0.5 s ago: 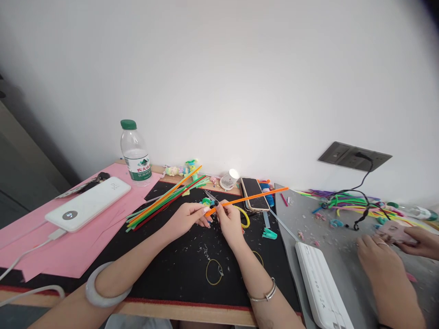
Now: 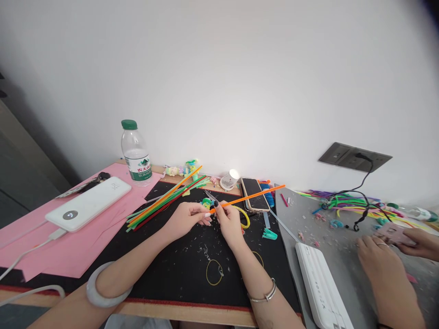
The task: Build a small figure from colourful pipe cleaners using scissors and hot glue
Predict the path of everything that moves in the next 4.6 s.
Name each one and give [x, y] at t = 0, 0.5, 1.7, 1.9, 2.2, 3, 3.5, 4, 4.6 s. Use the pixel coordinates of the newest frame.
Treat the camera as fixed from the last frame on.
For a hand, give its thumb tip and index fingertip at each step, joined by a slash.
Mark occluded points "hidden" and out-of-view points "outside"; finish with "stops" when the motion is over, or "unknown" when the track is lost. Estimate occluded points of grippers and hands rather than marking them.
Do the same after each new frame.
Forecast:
orange pipe cleaner: [246, 197] [246, 196] [247, 199] [246, 199] [251, 202] [245, 208] [246, 206] [246, 205] [245, 202]
left hand: [211, 214]/[212, 217] [212, 209]/[212, 214] [211, 207]/[204, 218] [211, 209]/[204, 219] [209, 204]/[207, 215] [208, 206]/[207, 201] [208, 206]/[207, 202] [208, 205]/[210, 207] [206, 206]/[207, 211]
right hand: [217, 204]/[218, 215] [216, 204]/[219, 216] [216, 204]/[218, 215] [215, 204]/[218, 215] [217, 202]/[218, 215] [214, 205]/[212, 201] [213, 206]/[212, 203] [213, 206]/[213, 204] [211, 206]/[212, 209]

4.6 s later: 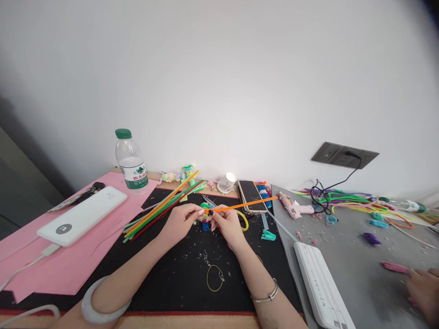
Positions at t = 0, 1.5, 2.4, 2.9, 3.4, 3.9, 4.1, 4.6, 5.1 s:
orange pipe cleaner: [243, 205] [240, 199] [223, 225] [230, 247] [215, 263] [214, 262] [202, 261] [222, 259] [208, 264]
pink hot glue gun: [294, 207] [294, 207] [294, 207] [289, 203] [280, 197] [268, 186] [246, 195] [225, 209] [226, 209]
left hand: [204, 211]/[206, 216] [211, 224]/[210, 223] [197, 201]/[196, 202] [199, 202]/[198, 204] [201, 204]/[204, 204] [201, 209]/[203, 203] [199, 207]/[200, 204] [199, 209]/[202, 203] [198, 212]/[201, 207]
right hand: [210, 211]/[211, 214] [210, 215]/[209, 212] [227, 211]/[220, 200] [287, 198]/[299, 202] unknown

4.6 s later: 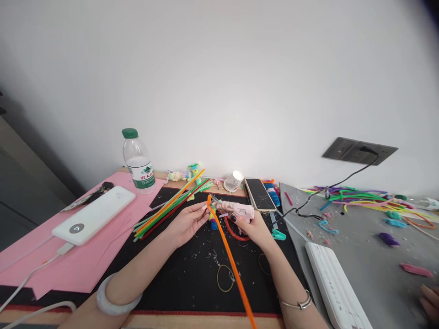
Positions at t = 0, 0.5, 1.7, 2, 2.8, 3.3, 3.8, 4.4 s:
orange pipe cleaner: [231, 259] [218, 263] [214, 264] stops
left hand: [206, 208]/[209, 202] [206, 211]/[209, 206] [208, 211]/[210, 208] [208, 211]/[210, 208] stops
right hand: [233, 218]/[231, 215] [233, 218]/[234, 220] [235, 218]/[240, 227] [235, 216]/[241, 228] [235, 215]/[242, 228] [237, 215]/[244, 227] [237, 214]/[243, 226] [238, 214]/[241, 224]

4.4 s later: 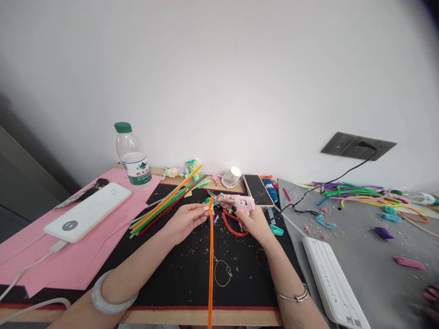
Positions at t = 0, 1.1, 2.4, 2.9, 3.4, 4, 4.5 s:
orange pipe cleaner: [211, 260] [211, 259] [260, 219] [259, 221] [261, 220] [262, 207] [252, 195]
pink hot glue gun: [240, 203] [289, 202] [293, 208] stops
left hand: [209, 208]/[210, 207] [205, 205]/[206, 202] [212, 204]/[211, 204] [209, 204]/[208, 201] [211, 207]/[210, 204] [216, 214]/[215, 213] [217, 218]/[217, 217]
right hand: [236, 210]/[239, 220] [290, 210]/[295, 201] [226, 210]/[224, 216] [225, 211]/[222, 218] [225, 210]/[223, 217] [227, 207]/[226, 214] [227, 207]/[226, 211]

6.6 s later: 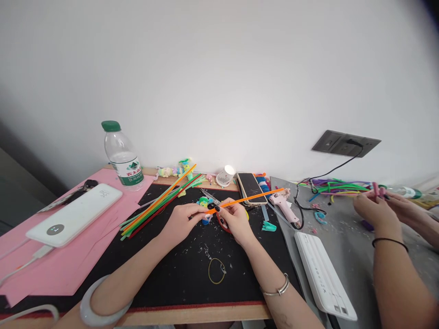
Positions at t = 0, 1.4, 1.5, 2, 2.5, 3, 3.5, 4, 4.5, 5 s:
orange pipe cleaner: [246, 199] [251, 208] [251, 208] [252, 213] [253, 217] [253, 220] [254, 221] [253, 220] [254, 220] [251, 208]
right hand: [216, 207]/[221, 210] [216, 208]/[213, 208] [216, 208]/[213, 208] [216, 211]/[212, 210] [216, 211]/[213, 212] [215, 210]/[212, 212] [215, 210]/[212, 212] [215, 210]/[212, 211] [216, 210]/[212, 210] [222, 204]/[216, 210]

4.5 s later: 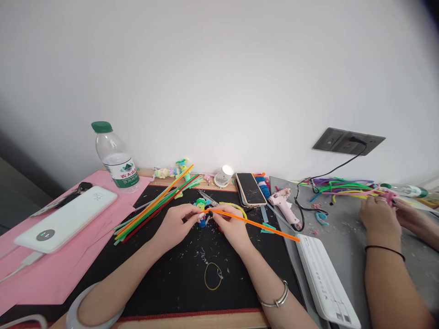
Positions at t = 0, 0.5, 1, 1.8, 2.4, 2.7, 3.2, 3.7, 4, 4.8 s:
orange pipe cleaner: [252, 223] [249, 210] [240, 202] [229, 184] [229, 186] [230, 188] [241, 205] [243, 207] [247, 207] [243, 208]
left hand: [202, 214]/[204, 217] [201, 214]/[203, 218] [199, 210]/[201, 213] [194, 203]/[194, 205] [194, 204]/[195, 206] [194, 205]/[195, 206] [201, 213]/[204, 215] [202, 217]/[206, 217] [202, 217]/[205, 211] [203, 220]/[207, 216]
right hand: [213, 213]/[209, 212] [219, 207]/[213, 212] [226, 202]/[216, 212] [223, 203]/[223, 215] [218, 207]/[222, 215] [223, 204]/[228, 220] [217, 207]/[213, 219] [212, 212]/[214, 215] [215, 209]/[217, 212] [209, 219]/[208, 218]

